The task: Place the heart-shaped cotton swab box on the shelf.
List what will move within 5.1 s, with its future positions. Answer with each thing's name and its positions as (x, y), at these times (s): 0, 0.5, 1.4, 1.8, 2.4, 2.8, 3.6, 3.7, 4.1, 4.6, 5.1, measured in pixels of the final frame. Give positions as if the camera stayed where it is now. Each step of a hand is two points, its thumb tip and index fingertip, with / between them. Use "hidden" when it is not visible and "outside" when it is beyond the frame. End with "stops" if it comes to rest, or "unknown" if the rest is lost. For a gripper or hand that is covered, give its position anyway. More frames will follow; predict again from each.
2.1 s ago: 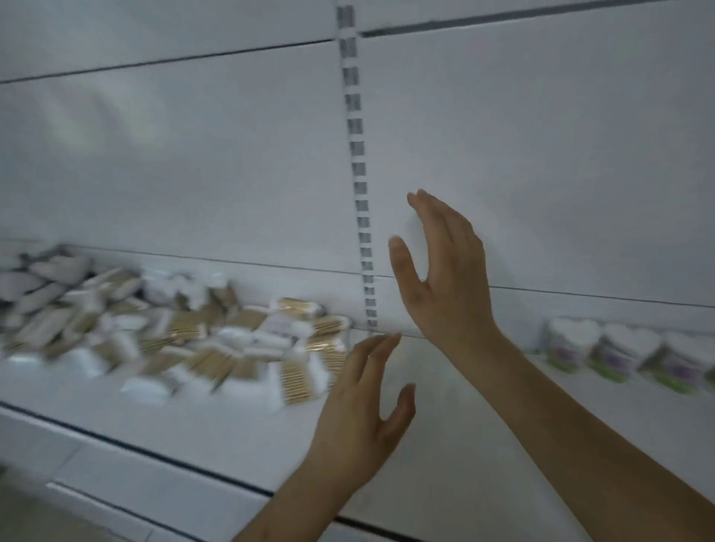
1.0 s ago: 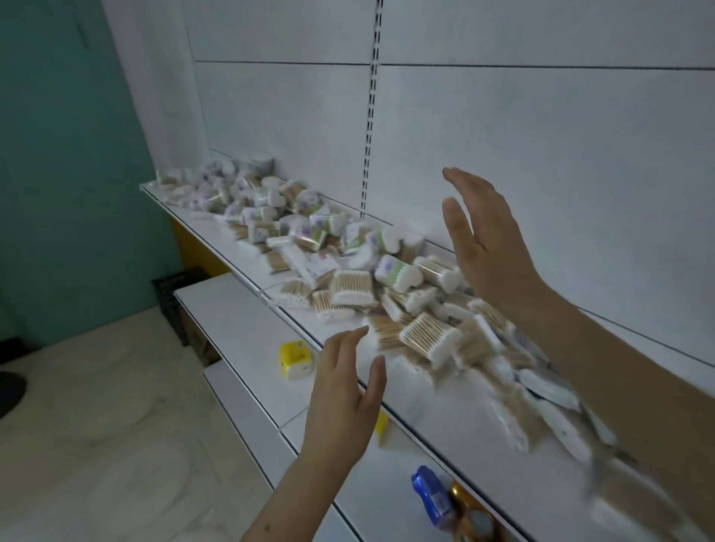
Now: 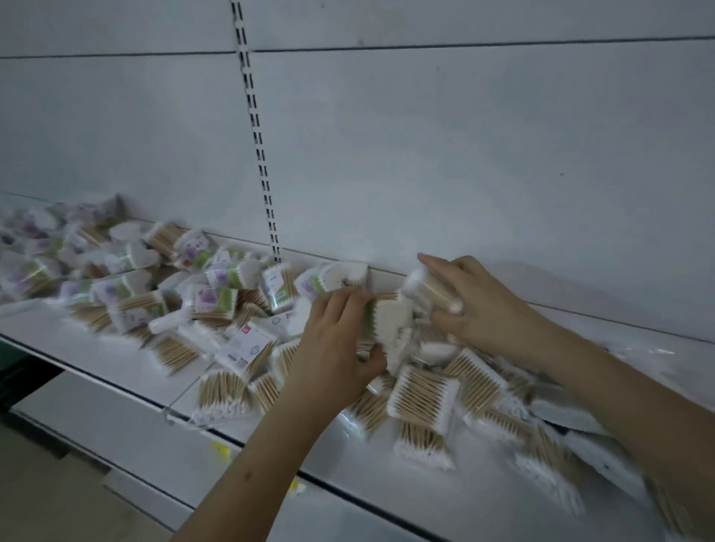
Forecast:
heart-shaped cotton swab box: (389, 322) (460, 404) outside outside outside outside outside outside outside stops
heart-shaped cotton swab box: (431, 291) (590, 362) hidden hidden outside outside outside outside outside stops
left hand: (378, 350)/(374, 301) (472, 437)/(478, 381) unknown
right hand: (427, 309)/(419, 253) (565, 381)/(586, 311) unknown

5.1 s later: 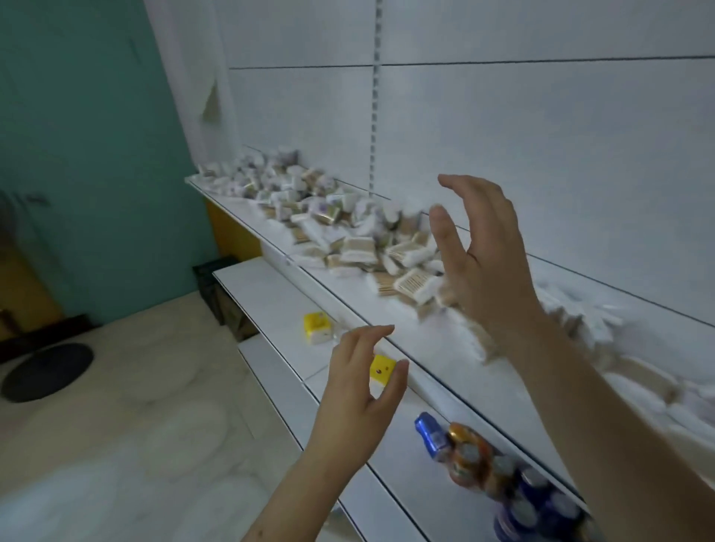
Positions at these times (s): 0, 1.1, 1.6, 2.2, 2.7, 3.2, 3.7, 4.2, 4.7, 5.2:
heart-shaped cotton swab box: hidden (373, 226) (374, 208) (423, 231) outside outside outside outside outside outside
heart-shaped cotton swab box: hidden (385, 210) (397, 183) (495, 231) outside outside outside outside outside outside
left hand: (405, 359)/(396, 327) (380, 228)/(368, 224) (376, 215)/(368, 203) (420, 241)/(425, 217) outside outside outside outside outside outside
right hand: (440, 209)/(441, 182) (385, 218)/(395, 197) (399, 195)/(407, 172) (483, 254)/(511, 232) outside outside outside outside outside outside

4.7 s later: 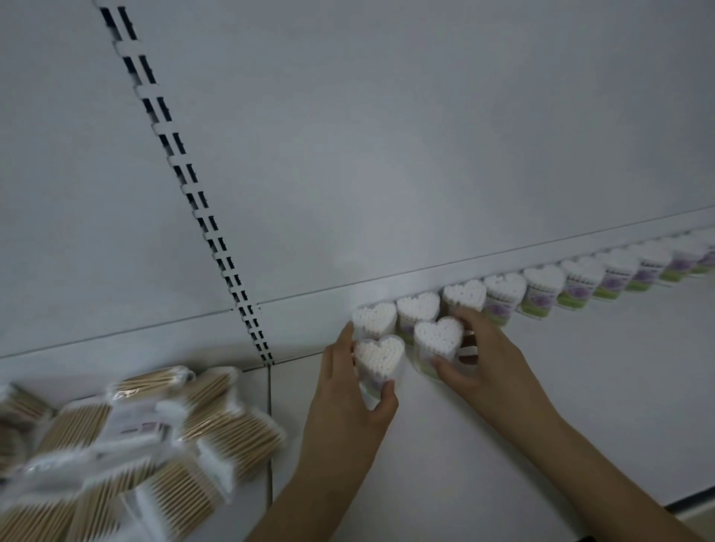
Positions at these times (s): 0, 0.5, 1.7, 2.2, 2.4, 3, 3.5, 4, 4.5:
left hand: (390, 382)/(354, 319) (392, 375)/(370, 328) outside unknown
right hand: (430, 360)/(447, 311) (419, 357)/(429, 305) outside unknown

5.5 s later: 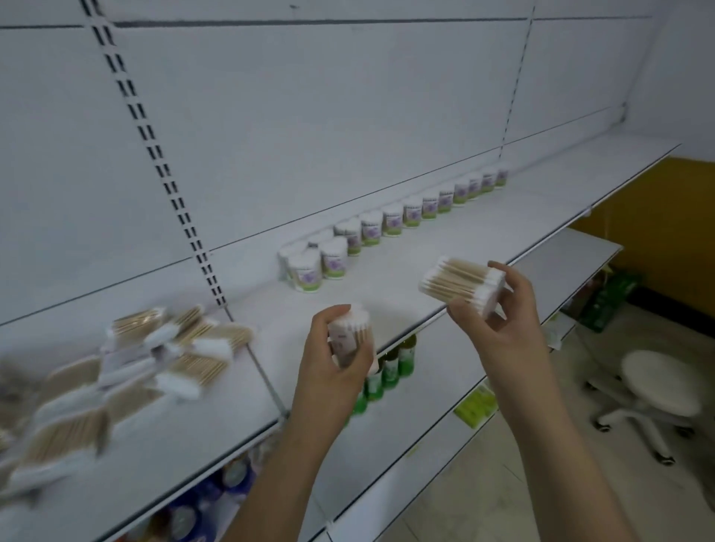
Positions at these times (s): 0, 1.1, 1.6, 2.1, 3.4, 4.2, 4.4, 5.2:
heart-shaped cotton swab box: (333, 257) hidden hidden (353, 254) (339, 254) (348, 240) hidden hidden
heart-shaped cotton swab box: (351, 334) (380, 232) (368, 237) (367, 232) (365, 236) (372, 235) hidden hidden
heart-shaped cotton swab box: (463, 286) (394, 228) (385, 232) (386, 228) (390, 219) hidden hidden hidden
left hand: (371, 340)/(354, 310) (388, 239)/(368, 233) (373, 247)/(354, 243) (358, 249)/(334, 236) (342, 269)/(329, 247) (318, 262)/(285, 254) (303, 278)/(264, 271) unknown
right hand: (455, 296)/(491, 261) (388, 239)/(389, 219) (383, 242)/(382, 221) (389, 238)/(390, 202) (369, 246)/(358, 235) (321, 163)/(302, 153) (248, 158)/(221, 145) unknown

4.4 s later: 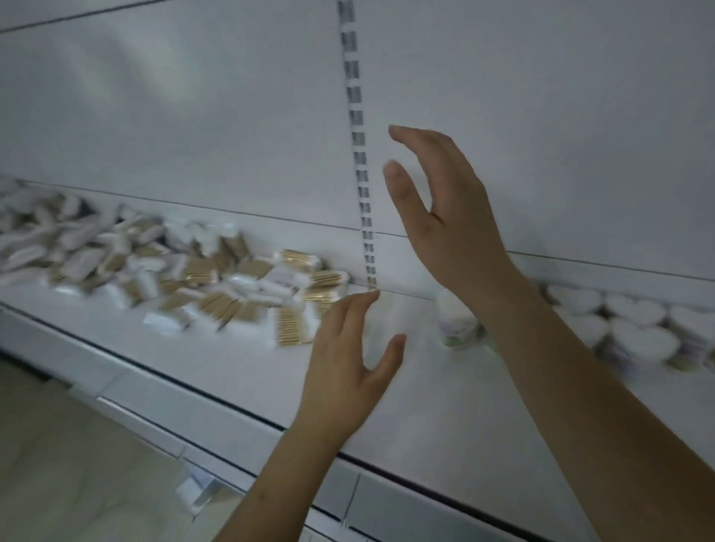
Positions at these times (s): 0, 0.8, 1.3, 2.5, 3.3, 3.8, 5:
heart-shaped cotton swab box: hidden outside outside outside (57, 221) (200, 321) outside
heart-shaped cotton swab box: hidden hidden outside (0, 165) (48, 154) (200, 278) outside
left hand: (400, 332)/(378, 292) outside outside outside (63, 234)/(50, 203) (206, 345)/(205, 297) outside
right hand: (395, 162)/(394, 131) outside outside outside (53, 146)/(64, 125) (196, 257)/(225, 226) outside

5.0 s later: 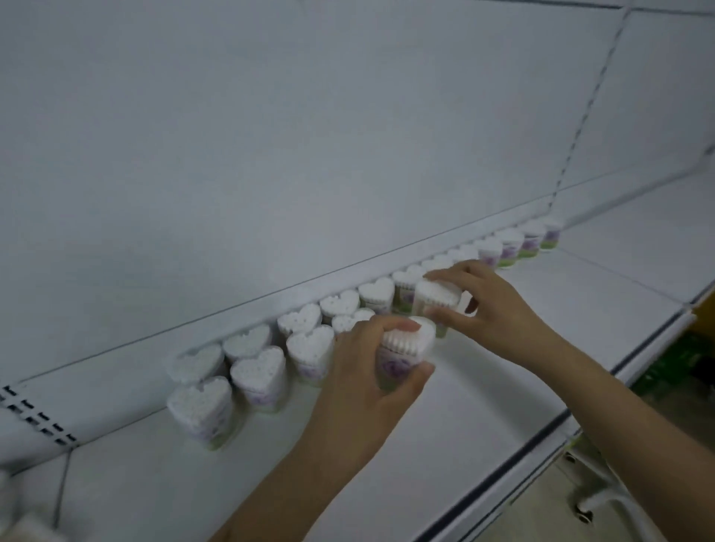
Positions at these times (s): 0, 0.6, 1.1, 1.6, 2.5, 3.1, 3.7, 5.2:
heart-shaped cotton swab box: (403, 352) (408, 318) (400, 316) (375, 331) hidden hidden hidden hidden
heart-shaped cotton swab box: (436, 304) (433, 310) (426, 305) (408, 315) hidden hidden hidden hidden
left hand: (433, 366)/(419, 330) (413, 333)/(390, 300) (407, 329)/(380, 302) (394, 332)/(360, 299) unknown
right hand: (428, 309)/(424, 277) (434, 328)/(430, 283) (431, 323)/(433, 275) (430, 253)/(421, 212) unknown

